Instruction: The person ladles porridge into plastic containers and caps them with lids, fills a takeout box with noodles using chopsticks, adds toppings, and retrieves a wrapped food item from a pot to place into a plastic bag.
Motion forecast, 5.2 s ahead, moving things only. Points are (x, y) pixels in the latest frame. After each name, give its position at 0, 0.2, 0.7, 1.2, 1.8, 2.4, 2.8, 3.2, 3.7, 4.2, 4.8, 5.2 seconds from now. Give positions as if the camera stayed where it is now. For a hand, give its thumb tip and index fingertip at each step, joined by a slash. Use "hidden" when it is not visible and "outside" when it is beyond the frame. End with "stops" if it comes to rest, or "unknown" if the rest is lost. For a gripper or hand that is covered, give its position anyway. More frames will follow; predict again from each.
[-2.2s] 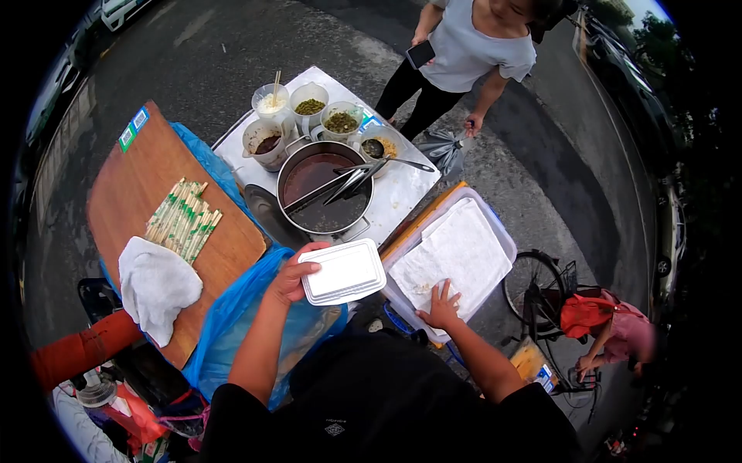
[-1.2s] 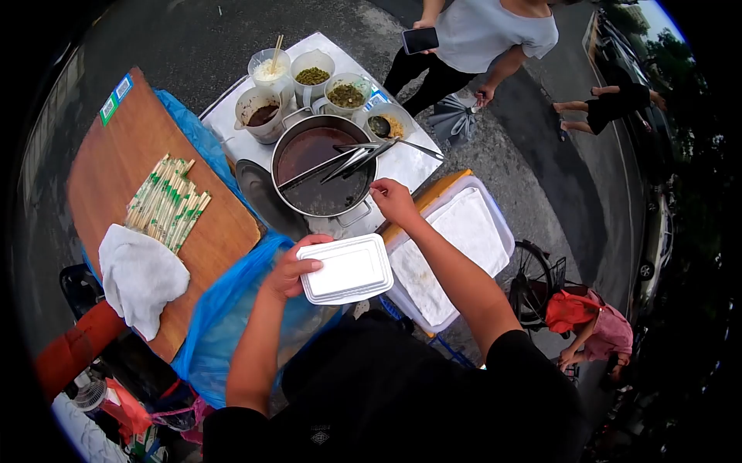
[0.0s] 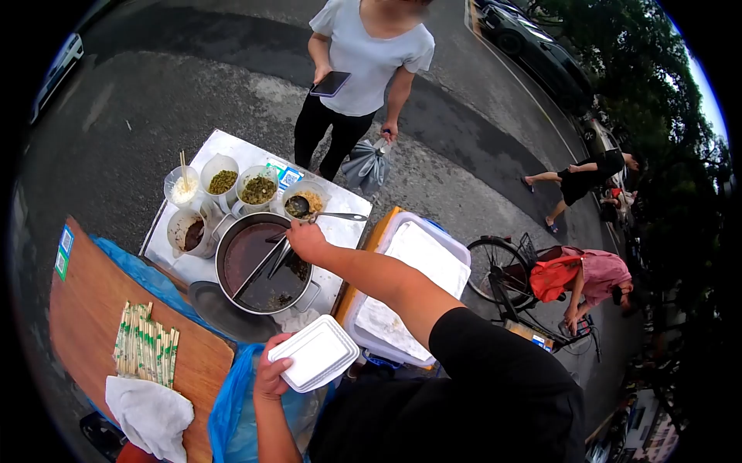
white foam takeout box: (314, 353) (314, 352) (314, 352) (314, 352) (312, 353) (314, 352) (314, 352) (273, 355) (222, 350) (222, 330) (255, 301) (251, 304)
long steel sauce ladle: (279, 258) (280, 258) (282, 258) (282, 257) (300, 257) (308, 272) (293, 293) (291, 286) (288, 293) (311, 271) (306, 282) (323, 254)
left hand: (290, 363)/(289, 337) (290, 362)/(290, 336) (291, 361)/(290, 335) (291, 360)/(291, 335) (290, 359)/(290, 334) (292, 359)/(291, 334) (291, 361)/(290, 335) (239, 371)/(241, 341) (177, 374)/(196, 339) (176, 351)/(205, 318) (208, 313)/(236, 283) (204, 321)/(233, 291)
right hand: (296, 240)/(295, 237) (299, 242)/(297, 237) (304, 247)/(301, 242) (305, 244)/(303, 238) (322, 243)/(316, 239) (319, 263)/(320, 250) (313, 300)/(308, 292) (315, 300)/(311, 291) (319, 287)/(314, 286) (362, 258)/(350, 260) (362, 297)/(348, 291) (381, 291)/(367, 278)

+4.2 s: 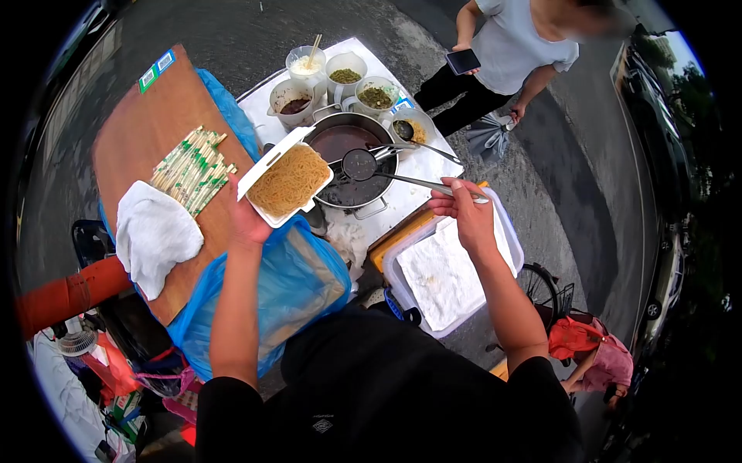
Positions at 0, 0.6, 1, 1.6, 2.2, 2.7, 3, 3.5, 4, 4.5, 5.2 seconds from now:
white foam takeout box: (286, 179) (334, 170) (328, 172) (345, 235) (349, 244) (348, 245) (346, 246) (344, 243) (321, 165) (339, 116) (342, 121)
long steel sauce ladle: (397, 177) (394, 174) (420, 164) (359, 196) (372, 163) stops
steel serving spoon: (424, 144) (424, 144) (424, 144) (424, 144) (417, 101) (375, 101) (374, 100) (392, 107) (408, 104) (413, 118) (424, 122)
left hand: (230, 175)/(276, 162) (283, 158)/(325, 149) (274, 163)/(317, 153) (316, 224)/(330, 206) (316, 226)/(333, 210) (313, 225)/(331, 209) (314, 226)/(332, 209) (315, 221)/(333, 206) (278, 139)/(318, 136) (296, 98)/(333, 89) (309, 103)/(337, 96)
right hand: (457, 181)/(443, 180) (450, 200)/(438, 191) (461, 213)/(454, 197) (401, 191)/(412, 188) (436, 125)/(436, 116) (379, 111)/(386, 114) (383, 106)/(388, 112) (424, 106)/(414, 110) (443, 108)/(433, 110) (472, 135)/(453, 131) (489, 157)/(468, 149)

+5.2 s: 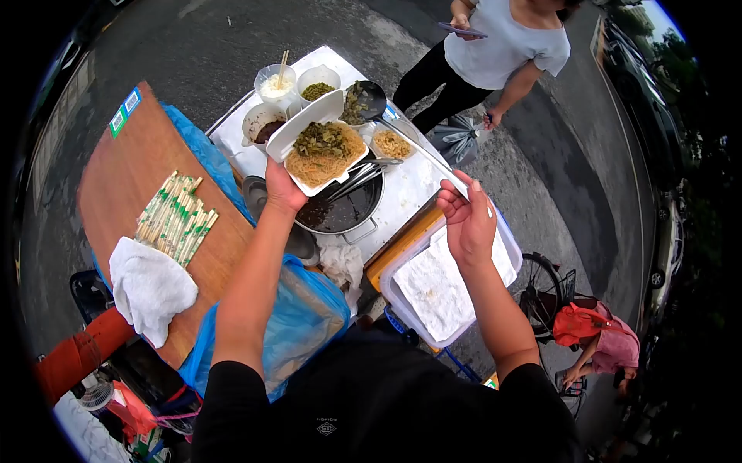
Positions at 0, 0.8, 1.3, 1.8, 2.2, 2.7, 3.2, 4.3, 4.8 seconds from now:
white foam takeout box: (319, 147) (377, 247) (447, 290) (456, 316) (455, 286) (445, 287) stops
steel serving spoon: (406, 139) (365, 113) stops
thin white plastic bag: hidden hidden hidden hidden hidden (343, 315) (363, 330) (375, 360) (376, 401)
left hand: (279, 139)/(309, 126) (367, 215)/(385, 220) (443, 279)/(449, 276) (468, 314)/(467, 301) (431, 346)/(429, 340) (362, 382)/(365, 376) (342, 385)/(345, 377) (368, 378)/(373, 373) (367, 410)/(365, 402)
right hand: (478, 182)/(455, 172) (394, 248)/(386, 223) (469, 296)/(469, 283) (474, 322)/(481, 301) (471, 296)/(494, 274) (349, 315)/(346, 308) (383, 343)/(390, 345) (401, 371)/(396, 370) (368, 401)/(366, 398)

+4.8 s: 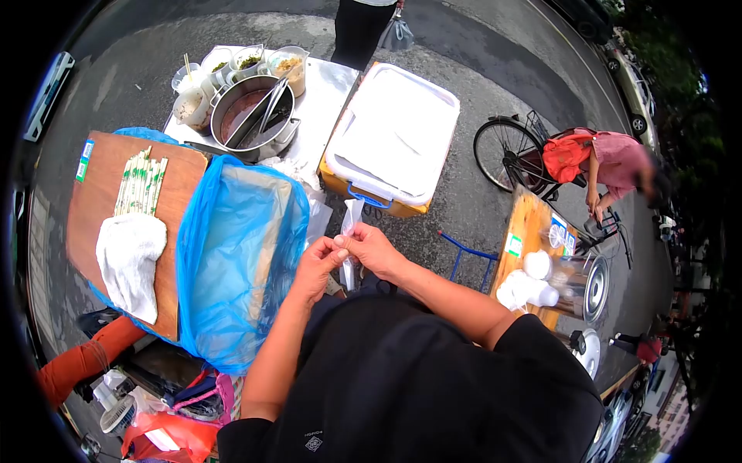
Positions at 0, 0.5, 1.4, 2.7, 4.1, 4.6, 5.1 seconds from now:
white foam takeout box: (388, 145) (388, 145) (388, 145) (414, 137) (397, 145) stops
thin white plastic bag: (350, 237) (328, 203) (399, 187) (415, 147) (423, 132) (400, 137) (402, 138)
left hand: (345, 252)/(341, 247) (292, 199)/(291, 203) (411, 151)/(404, 151) (379, 130)/(382, 131) (401, 114)/(399, 116) (174, 166)/(168, 162) (153, 197)/(150, 197)
right hand: (338, 238)/(339, 241) (390, 243)/(396, 244) (406, 171)/(406, 156) (442, 104)/(438, 102) (447, 108)/(444, 108) (440, 125)/(440, 120) (441, 121)/(440, 122)

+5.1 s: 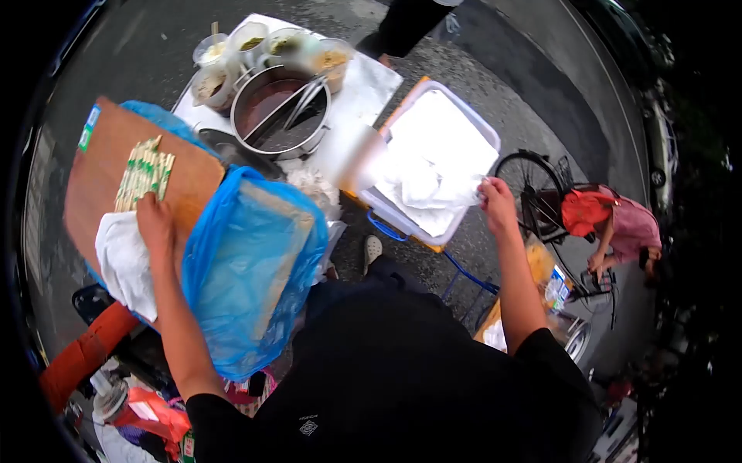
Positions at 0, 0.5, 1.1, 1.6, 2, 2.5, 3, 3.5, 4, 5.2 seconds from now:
thin white plastic bag: (438, 185) (458, 200) (428, 191) stops
wrapped pair of chopsticks: (154, 185) (484, 177) hidden hidden hidden hidden hidden hidden hidden hidden
white storage box lid: hidden hidden hidden hidden hidden (108, 389) (114, 345) (110, 367) (105, 368) (106, 375)
left hand: (160, 203)/(157, 202) (472, 180)/(478, 178) (407, 294)/(407, 285) (286, 434)/(283, 427) (196, 447)/(193, 442) (116, 406)/(113, 401) (105, 355)/(108, 352) (100, 359)/(103, 357) (88, 363)/(94, 363) (127, 340)/(129, 338)
right hand: (484, 182)/(482, 181) (489, 175)/(487, 177) (470, 187)/(477, 173) (242, 415)/(234, 416) (189, 441)/(182, 440) (165, 429)/(156, 415) (145, 417)/(140, 414) (136, 398)/(133, 395) (127, 402)/(126, 406) (120, 399)/(120, 406)

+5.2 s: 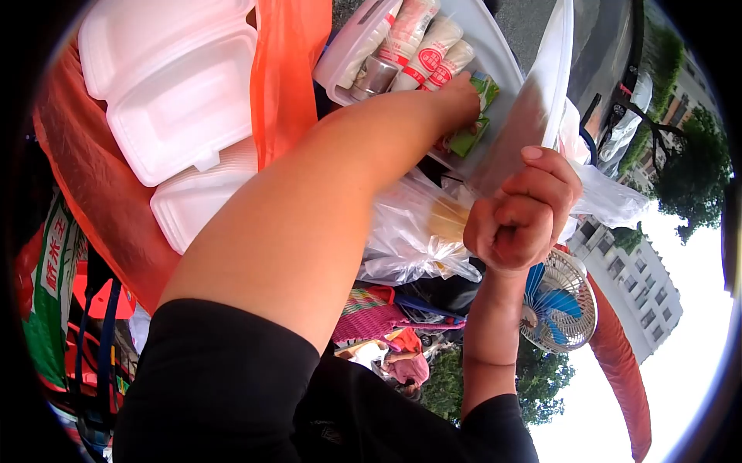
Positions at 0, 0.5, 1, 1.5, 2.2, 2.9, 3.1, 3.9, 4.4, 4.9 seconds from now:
white storage box lid: (536, 104) (541, 59) (522, 56) (583, 348) hidden hidden hidden hidden hidden hidden
pink drink carton: hidden hidden (302, 75) (435, 405) (408, 383) (466, 340) (477, 323) (463, 305) (474, 319) hidden
left hand: (467, 128)/(458, 118) (494, 121)/(493, 120) unknown
right hand: (500, 191)/(510, 212) (481, 171)/(487, 184) (377, 115)/(370, 100) (458, 384)/(421, 385) (405, 388)/(411, 373) (466, 342)/(467, 333) (475, 325)/(477, 318) (457, 309)/(464, 303) (472, 320)/(468, 319) (468, 317)/(471, 314)

